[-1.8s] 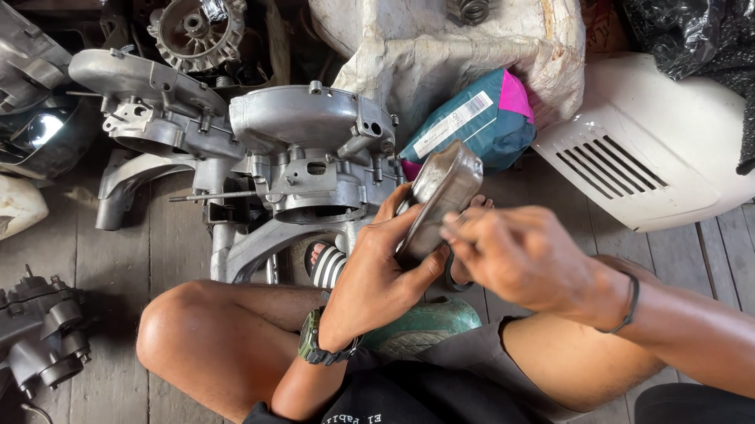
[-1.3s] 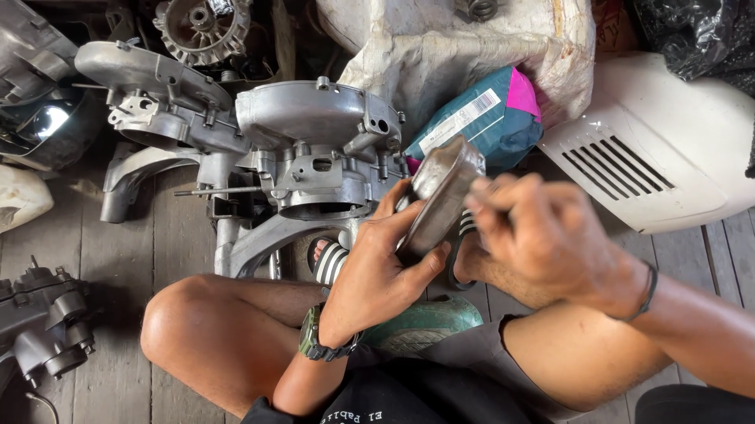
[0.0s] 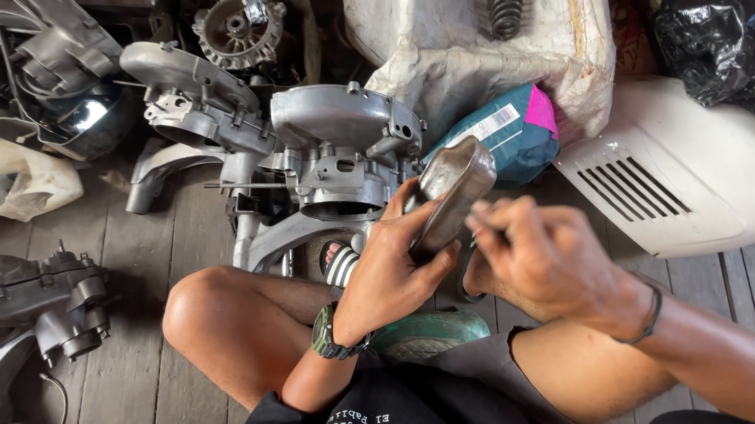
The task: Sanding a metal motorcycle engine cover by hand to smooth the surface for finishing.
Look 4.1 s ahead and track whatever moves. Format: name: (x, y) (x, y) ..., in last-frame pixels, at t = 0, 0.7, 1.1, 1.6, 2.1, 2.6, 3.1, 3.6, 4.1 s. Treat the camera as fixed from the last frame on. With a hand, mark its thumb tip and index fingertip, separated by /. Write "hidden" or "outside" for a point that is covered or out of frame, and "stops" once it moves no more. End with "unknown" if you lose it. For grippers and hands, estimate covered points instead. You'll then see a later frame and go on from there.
silver metal engine cover: (451, 194) (437, 188) (431, 187) (436, 184) (433, 190) (428, 191) (419, 193) (421, 200) (374, 218)
small folded piece of sandpaper: (472, 217) (468, 182) (441, 215) (459, 198) (467, 198) (463, 188) (454, 182) (453, 183) (407, 198)
left hand: (447, 253)/(460, 204) (440, 241)/(447, 211) (435, 243)/(437, 218) (436, 243)/(438, 210) (438, 246)/(444, 216) (436, 248)/(440, 214) (429, 251)/(431, 224) (434, 259)/(434, 235) (394, 283)/(389, 239)
right hand: (479, 223)/(497, 214) (462, 201)/(476, 196) (449, 209)/(463, 208) (460, 193)/(473, 192) (466, 200)/(483, 200) (460, 197)/(475, 196) (452, 212)/(467, 202) (449, 216)/(457, 201) (418, 233)/(414, 214)

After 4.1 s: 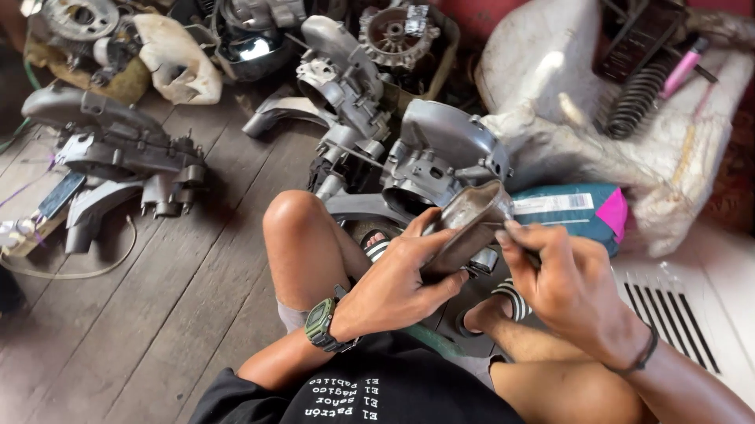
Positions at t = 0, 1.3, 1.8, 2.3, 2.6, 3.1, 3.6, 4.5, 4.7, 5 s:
silver metal engine cover: (467, 226) (432, 224) (436, 224) (436, 224) (461, 232) (480, 243) (537, 255) (627, 212) (607, 200) (584, 197)
small folded piece of sandpaper: (498, 226) (475, 228) (489, 217) (479, 222) (474, 257) (477, 277) (532, 279) (641, 254) (613, 232) (597, 231)
left hand: (457, 282)/(469, 248) (424, 281)/(441, 229) (424, 285)/(441, 228) (429, 282)/(443, 229) (445, 288)/(463, 245) (465, 291)/(486, 251) (507, 304)/(539, 263) (575, 259)/(641, 224) (563, 245)/(616, 211) (546, 238)/(580, 215)
right hand: (491, 257)/(497, 241) (473, 240)/(489, 228) (482, 235)/(502, 229) (478, 241)/(494, 233) (483, 272)/(499, 258) (490, 298)/(495, 279) (550, 291)/(571, 288) (626, 251)/(664, 269) (600, 239)/(630, 252) (592, 231)/(624, 242)

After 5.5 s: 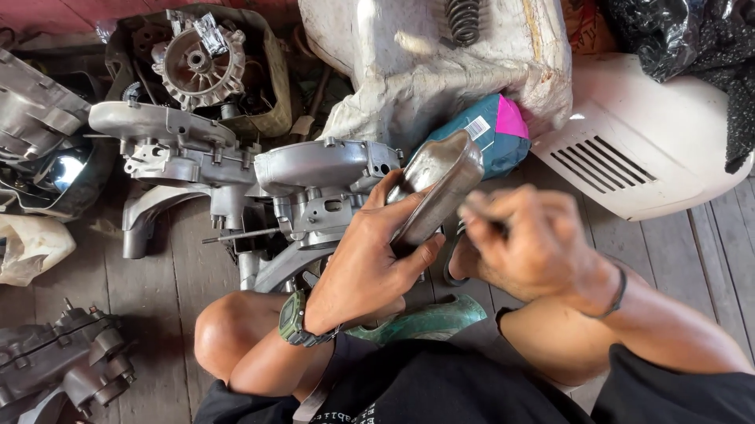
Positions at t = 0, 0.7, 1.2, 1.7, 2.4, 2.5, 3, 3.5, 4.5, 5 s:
silver metal engine cover: (436, 187) (434, 192) (435, 193) (438, 196) (442, 202) (440, 201) (445, 206) (449, 213) (442, 209) (442, 212)
small folded piece of sandpaper: (467, 206) (470, 198) (460, 211) (449, 221) (459, 220) (467, 211) (468, 208) (454, 230) (460, 214) (454, 221)
left hand: (431, 246)/(447, 200) (430, 247)/(451, 188) (431, 249)/(452, 187) (432, 250)/(454, 190) (441, 259)/(450, 209) (441, 261)/(450, 213) (440, 266)/(454, 215) stops
right hand: (469, 201)/(490, 202) (473, 204)/(494, 198) (465, 210)/(491, 214) (462, 218)/(483, 218) (465, 222)/(492, 225) (466, 222)/(494, 224) (466, 224)/(496, 220) (460, 232)/(484, 227) (464, 223)/(487, 216) (461, 225)/(484, 221)

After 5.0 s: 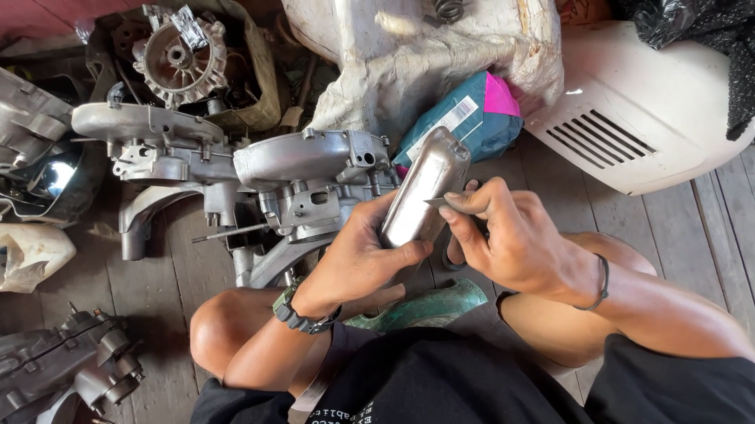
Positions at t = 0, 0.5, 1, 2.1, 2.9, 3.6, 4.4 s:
small folded piece of sandpaper: (438, 203) (443, 193) (447, 188) (442, 193) (443, 186) (452, 194) (477, 160)
left hand: (421, 250)/(435, 197) (435, 246)/(427, 233) (425, 245)/(430, 210) (440, 244)/(425, 234) (442, 252)/(429, 232) (423, 252)/(435, 208) (388, 191)/(420, 192)
right hand: (445, 207)/(468, 202) (450, 202)/(459, 203) (450, 198)/(461, 198) (451, 197)/(464, 201) (451, 197)/(469, 202) (461, 193)/(478, 195) (491, 169)/(501, 144)

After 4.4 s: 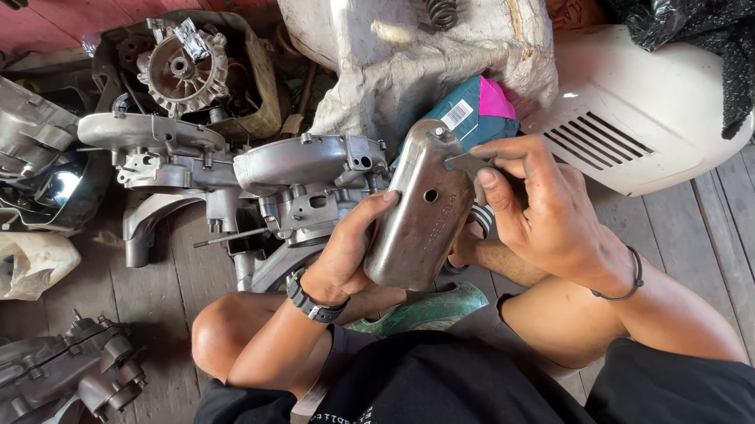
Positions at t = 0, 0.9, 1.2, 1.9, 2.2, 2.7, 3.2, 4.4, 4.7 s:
silver metal engine cover: (420, 207) (373, 169) (380, 158) (454, 184) (433, 155) (357, 122) (368, 126) stops
small folded piece of sandpaper: (467, 164) (430, 160) (439, 130) (469, 104) (507, 71) (434, 148) (387, 191) (401, 188) (394, 201)
left hand: (385, 196)/(417, 197) (342, 191)/(369, 166) (360, 197)/(378, 179) (433, 228)/(445, 195) (415, 194)/(410, 176) (338, 154)/(342, 147) (344, 173)/(346, 171) stops
right hand: (481, 172)/(489, 149) (425, 160)/(407, 164) (449, 134)/(431, 140) (477, 103)/(471, 111) (518, 72)/(510, 71) (449, 152)/(445, 138) (403, 195)/(403, 188) (414, 196)/(423, 197) (408, 206)/(416, 205)

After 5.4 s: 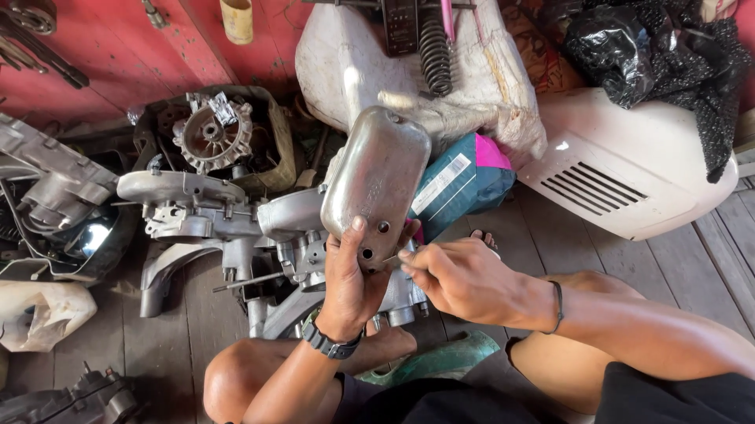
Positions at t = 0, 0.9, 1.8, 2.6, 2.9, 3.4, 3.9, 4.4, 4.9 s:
silver metal engine cover: (376, 184) (375, 188) (377, 193) (378, 193) (375, 192) (376, 190) (384, 195) stops
small folded piece of sandpaper: (395, 260) (432, 225) (405, 261) (412, 263) (414, 250) (402, 264) (404, 258) (405, 264) (412, 245)
left hand: (360, 214)/(362, 210) (356, 219)/(359, 211) (367, 224)/(369, 214) (368, 236)/(378, 204) (364, 228)/(365, 219) (365, 229)/(368, 217) (369, 230)/(371, 220) (378, 234)/(377, 228) (371, 240)/(379, 216)
right hand: (414, 262)/(421, 260) (440, 232)/(445, 234) (421, 261)/(428, 263) (425, 270)/(437, 265) (423, 262)/(429, 261) (415, 270)/(420, 271) (416, 265)/(419, 266) (417, 270)/(423, 271) (424, 254)/(444, 252)

